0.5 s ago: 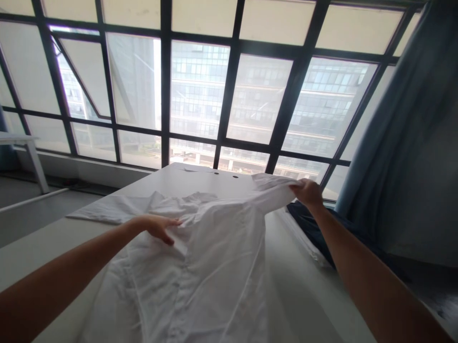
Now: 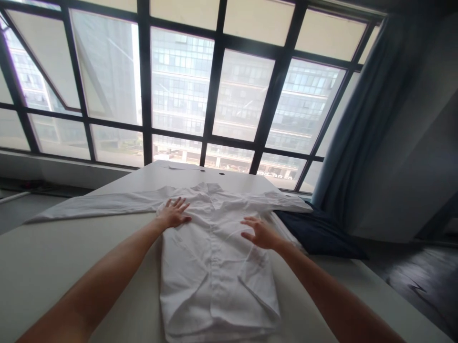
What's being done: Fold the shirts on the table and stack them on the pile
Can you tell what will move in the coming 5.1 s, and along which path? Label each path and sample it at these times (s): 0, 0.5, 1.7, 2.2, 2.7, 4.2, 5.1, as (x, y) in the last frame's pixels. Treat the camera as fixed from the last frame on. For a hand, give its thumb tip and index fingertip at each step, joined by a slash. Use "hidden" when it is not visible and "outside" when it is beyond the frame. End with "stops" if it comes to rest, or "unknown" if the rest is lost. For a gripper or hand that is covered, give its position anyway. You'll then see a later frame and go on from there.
white long-sleeved button shirt: (213, 243) (209, 245) (211, 270) (212, 264) (211, 264) (212, 266) (209, 271)
left hand: (190, 217)/(190, 204) (187, 263)/(184, 260) (209, 236)/(202, 240) unknown
right hand: (243, 233)/(241, 222) (247, 251)/(254, 266) (212, 232)/(220, 233) (218, 232)/(219, 233) (214, 228)/(213, 232) (214, 229)/(216, 235) (207, 220)/(214, 226)

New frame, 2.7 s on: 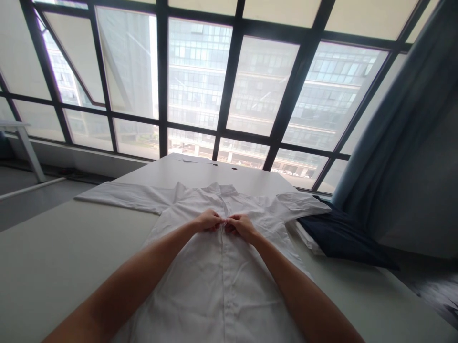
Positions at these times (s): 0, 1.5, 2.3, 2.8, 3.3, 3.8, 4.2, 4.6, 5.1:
left hand: (229, 222)/(219, 226) (223, 220)/(223, 225) (218, 217)/(219, 220) (223, 214)/(222, 218) (224, 214)/(222, 220) (223, 214)/(222, 220) (224, 213)/(221, 218) (223, 215)/(221, 219) (228, 211)/(223, 218)
right hand: (226, 221)/(225, 225) (226, 222)/(228, 228) (219, 213)/(226, 219) (220, 212)/(224, 218) (220, 219)/(224, 220) (226, 213)/(225, 215) (224, 214)/(224, 217) (227, 214)/(225, 216) (222, 215)/(224, 218)

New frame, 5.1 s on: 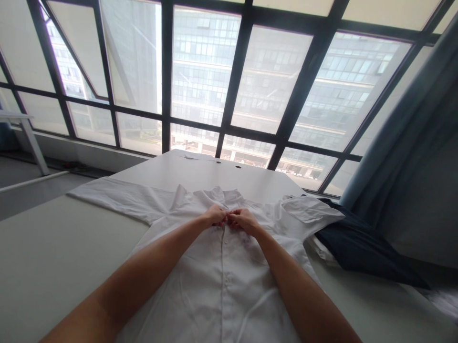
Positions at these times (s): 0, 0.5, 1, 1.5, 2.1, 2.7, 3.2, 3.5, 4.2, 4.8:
left hand: (231, 212)/(226, 219) (227, 214)/(227, 220) (223, 226)/(223, 215) (217, 200)/(226, 194) (213, 200)/(209, 198) (218, 198)/(217, 197) (213, 207)/(209, 209) (218, 194)/(215, 192) (219, 202)/(220, 187) (221, 195)/(218, 191)
right hand: (225, 216)/(227, 219) (229, 216)/(231, 220) (238, 221)/(242, 219) (234, 203)/(227, 195) (241, 206)/(245, 204) (246, 202)/(251, 213) (255, 196)/(248, 205) (248, 207)/(246, 208) (227, 202)/(227, 209) (226, 215)/(226, 214)

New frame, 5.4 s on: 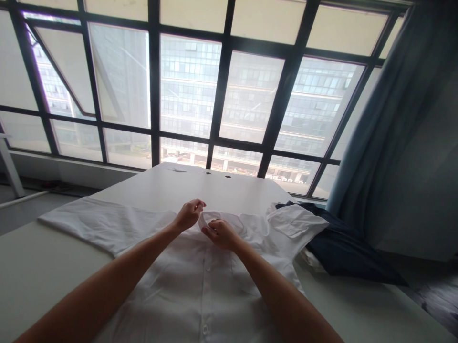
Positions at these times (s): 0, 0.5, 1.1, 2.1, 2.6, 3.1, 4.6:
left hand: (203, 206)/(206, 209) (202, 214)/(204, 217) (204, 220)/(204, 223) (194, 212)/(196, 216) (231, 221)/(228, 227) (231, 231)/(230, 226) (224, 206)/(224, 208)
right hand: (203, 229)/(212, 239) (230, 216)/(232, 223) (235, 211)/(235, 214) (238, 212)/(239, 217) (238, 217)/(240, 209) (239, 221)/(239, 209) (231, 220)/(236, 222)

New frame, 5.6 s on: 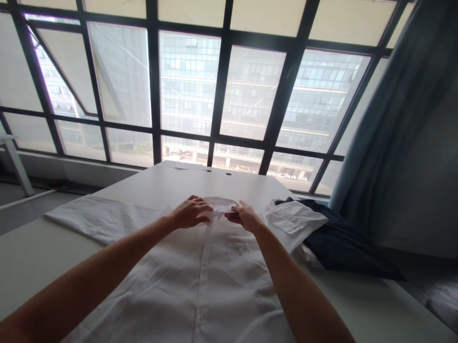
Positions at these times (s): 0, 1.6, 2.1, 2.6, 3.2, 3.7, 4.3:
white long-sleeved button shirt: (204, 274) (207, 260) (208, 262) (205, 267) (199, 299) (204, 286) (204, 286)
left hand: (209, 215)/(212, 209) (171, 207)/(172, 203) (139, 199)/(134, 197) (106, 202)/(103, 206) (165, 257)/(180, 242) (147, 226)/(155, 226) (159, 216)/(160, 214)
right hand: (230, 205)/(237, 199) (240, 221)/(245, 214) (243, 224)/(247, 222) (237, 240)/(246, 235) (243, 232)/(228, 245) unknown

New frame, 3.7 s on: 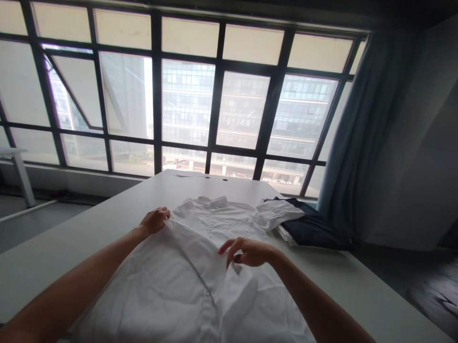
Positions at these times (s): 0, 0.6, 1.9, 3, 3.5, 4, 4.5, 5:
white long-sleeved button shirt: (209, 265) (210, 261) (208, 257) (210, 256) (212, 256) (210, 255) (208, 263) (209, 260)
left hand: (163, 219)/(169, 219) (171, 212)/(171, 211) (190, 212)/(186, 206) (178, 217)/(176, 209) (187, 223)/(187, 216) (188, 223)/(188, 219) (167, 229)/(175, 232) (168, 256)/(177, 241)

